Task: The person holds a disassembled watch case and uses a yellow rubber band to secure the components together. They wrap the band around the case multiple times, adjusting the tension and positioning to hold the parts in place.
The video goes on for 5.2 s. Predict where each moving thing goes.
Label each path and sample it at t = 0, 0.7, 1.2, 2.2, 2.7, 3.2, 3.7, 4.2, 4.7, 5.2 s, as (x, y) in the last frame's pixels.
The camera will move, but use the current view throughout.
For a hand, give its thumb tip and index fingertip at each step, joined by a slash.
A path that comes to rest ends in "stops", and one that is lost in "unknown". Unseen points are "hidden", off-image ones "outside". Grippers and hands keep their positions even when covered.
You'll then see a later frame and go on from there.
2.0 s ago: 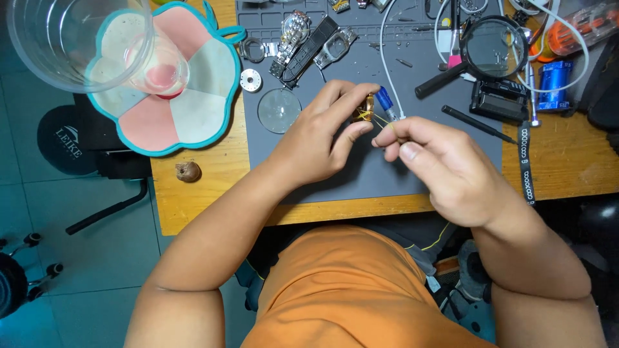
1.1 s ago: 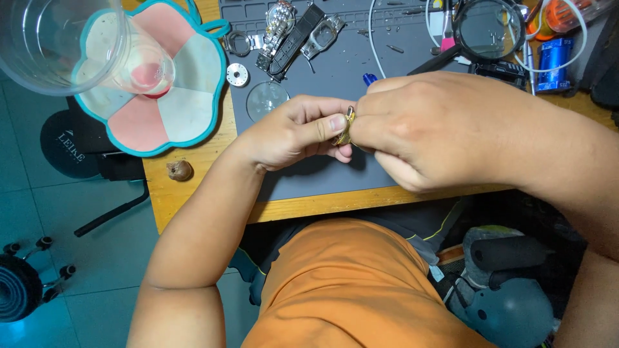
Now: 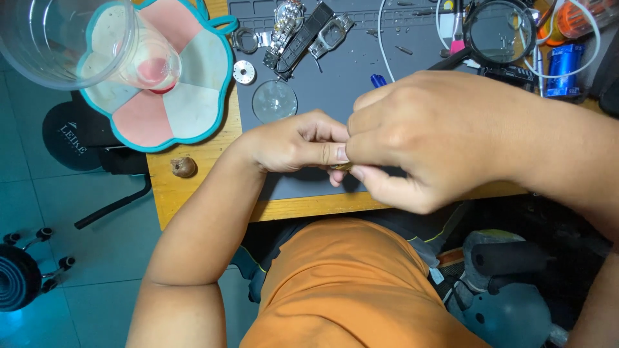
gold watch case: (341, 164) (349, 180) (354, 175) (349, 142) (344, 119) (339, 97) (334, 74) (346, 85) (355, 95) (346, 85)
yellow rubber band: (341, 166) (347, 184) (354, 175) (352, 141) hidden hidden hidden (345, 87) (356, 95) (352, 84)
left hand: (347, 158)/(357, 169) (341, 180)/(359, 191) (345, 180)/(363, 189) (362, 155)/(367, 148) (349, 131)/(354, 118) (334, 123)/(351, 118) (323, 100)/(333, 56) (349, 108)/(355, 59) (349, 112)/(368, 74) (341, 98)/(356, 64)
right hand: (360, 168)/(389, 166) (361, 188)/(401, 178) (358, 154)/(373, 172) (361, 119)/(389, 126) (329, 108)/(340, 101) (306, 115)/(312, 93) (310, 158)/(310, 100) (362, 125)/(356, 88) (379, 137)/(371, 131) (379, 135)/(366, 136)

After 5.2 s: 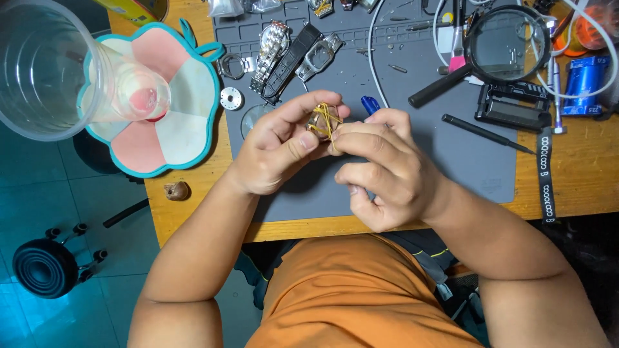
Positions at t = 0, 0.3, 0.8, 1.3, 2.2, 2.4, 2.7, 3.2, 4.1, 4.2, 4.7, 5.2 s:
gold watch case: (323, 121) (320, 116) (323, 101) (325, 120) (321, 109) (319, 109) (320, 110) (317, 111) (338, 122) (342, 121) (335, 126) (333, 130)
yellow rubber band: (327, 123) (323, 118) (324, 101) (326, 119) (320, 107) (320, 107) (320, 108) (316, 109) (342, 123) (343, 123) (334, 123) (332, 127)
left hand: (316, 137)/(335, 97) (307, 133)/(330, 93) (319, 114)/(330, 81) (323, 126)/(332, 101) (313, 114)/(316, 93) (314, 117)/(312, 97) (316, 121)/(311, 100) (310, 122)/(304, 105) (319, 124)/(332, 118) (322, 127)/(332, 124) (333, 134)/(327, 96) (332, 139)/(328, 120)
right hand: (354, 177)/(339, 180) (346, 171)/(337, 172) (333, 121)/(328, 124) (336, 135)/(341, 142) (335, 130)/(343, 137) (332, 127)/(340, 140) (334, 128)/(335, 133) (333, 145)/(346, 128) (346, 128)/(348, 109) (346, 125)/(353, 101) (348, 123)/(356, 107) (345, 128)/(358, 106)

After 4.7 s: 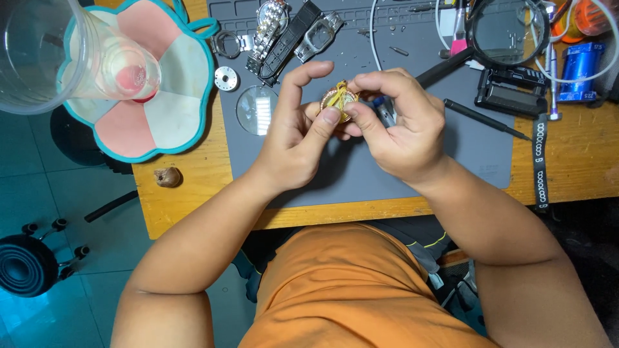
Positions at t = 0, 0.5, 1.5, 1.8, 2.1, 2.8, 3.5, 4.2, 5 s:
gold watch case: (339, 103) (338, 107) (341, 119) (337, 106) (323, 95) (332, 90) (337, 84) (350, 69) (322, 53)
yellow rubber band: (338, 101) (337, 104) (341, 116) (337, 103) (323, 92) (330, 89) (336, 84) (347, 68) hidden
yellow rubber band: hidden hidden hidden hidden hidden hidden hidden (373, 46) (348, 68)
left hand: (336, 112)/(330, 72) (336, 117)/(333, 97) (336, 123)/(338, 103) (332, 110)/(336, 74) (320, 100)/(333, 80) (316, 85)/(345, 76) (321, 74)/(352, 68) (346, 73)/(354, 48) (323, 54)/(326, 37)
right hand: (353, 100)/(362, 83) (350, 106)/(364, 81) (345, 113)/(346, 97) (350, 99)/(352, 76) (430, 77)/(447, 45) outside outside (384, 46)/(392, 24) (364, 86)/(366, 89)

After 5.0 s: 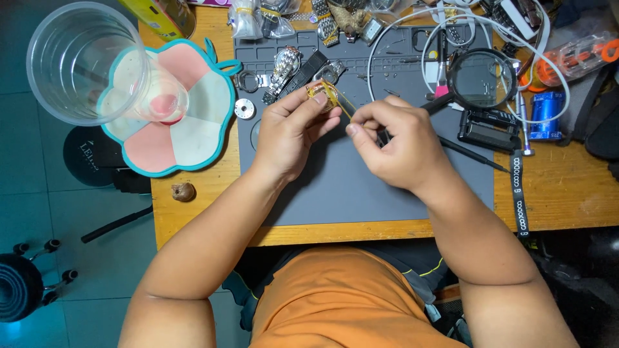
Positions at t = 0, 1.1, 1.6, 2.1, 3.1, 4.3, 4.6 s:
gold watch case: (322, 96) (315, 88) (307, 83) (302, 82) (311, 99) (330, 112) (341, 114)
yellow rubber band: (342, 108) (332, 118) (346, 111) (344, 107) (340, 119) (337, 124) (343, 116)
left hand: (323, 97)/(326, 84) (309, 91)/(316, 78) (298, 84)/(311, 74) (291, 84)/(305, 72) (300, 96)/(315, 91) (320, 106)/(331, 89) (332, 107)/(344, 97)
right hand: (354, 123)/(356, 125) (338, 154)/(347, 152) (407, 126)/(395, 147) (387, 104)/(395, 132) (365, 115)/(393, 141) (325, 148)/(338, 133) (335, 141)/(343, 128)

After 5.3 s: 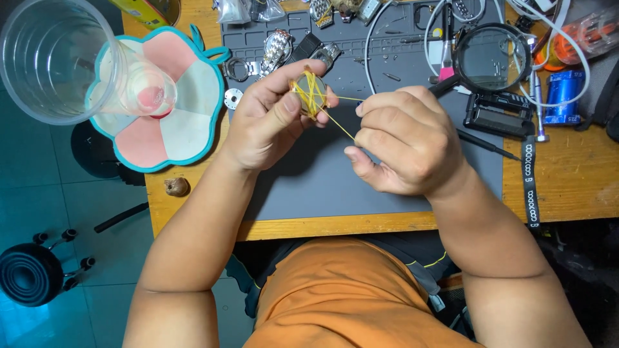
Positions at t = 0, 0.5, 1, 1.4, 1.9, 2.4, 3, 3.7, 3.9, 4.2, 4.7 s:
gold watch case: (309, 94) (302, 92) (315, 107) (337, 126) (324, 107) (321, 103) (304, 94) (304, 98) (304, 96) (318, 119) (343, 138)
yellow rubber band: (336, 111) (333, 115) (342, 121) (347, 132) (342, 117) (334, 110) (323, 108) (335, 118) (330, 115) (347, 126) (349, 140)
left hand: (297, 100)/(321, 69) (286, 92)/(316, 66) (301, 112)/(329, 82) (328, 127)/(353, 106) (309, 109)/(330, 81) (303, 87)/(332, 82) (280, 79)/(316, 72) (280, 90)/(313, 69) (281, 89)/(311, 69) (299, 113)/(333, 95) (333, 135)/(361, 127)
right hand: (349, 147)/(363, 143) (357, 153)/(373, 150) (362, 154)/(375, 150) (351, 158)/(366, 156) (374, 124)/(367, 146) (333, 138)/(347, 132) (336, 144)/(334, 136) (377, 110)/(377, 139) (362, 123)/(359, 153) (368, 106)/(381, 127) (382, 82)/(373, 121)

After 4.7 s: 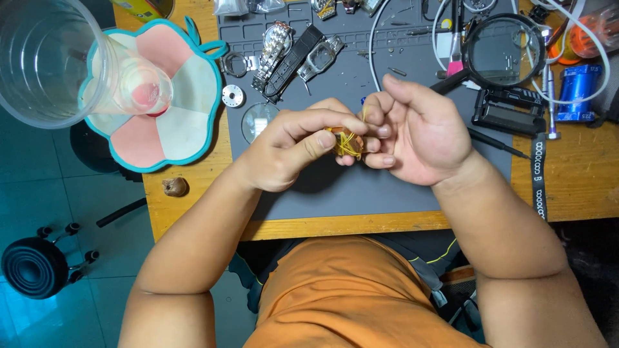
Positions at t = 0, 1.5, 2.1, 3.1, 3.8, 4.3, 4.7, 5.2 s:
gold watch case: (345, 142) (352, 117) (341, 122) (316, 112) (318, 112) (321, 115) (320, 113) (313, 95)
yellow rubber band: (351, 143) (355, 116) (345, 122) (336, 131) (337, 131) (337, 131) (337, 129) (338, 112)
left hand: (334, 139)/(364, 130) (343, 139)/(341, 105) (349, 148)/(356, 97) (315, 137)/(326, 86) (318, 137)/(327, 83) (322, 143)/(329, 84) (317, 139)/(326, 86) (315, 116)/(314, 66)
right hand: (386, 80)/(376, 123) (335, 141)/(366, 121) (345, 138)/(349, 133) (340, 171)/(343, 153) (340, 165)/(343, 150) (337, 164)/(339, 152) (340, 160)/(339, 147) (343, 151)/(345, 143)

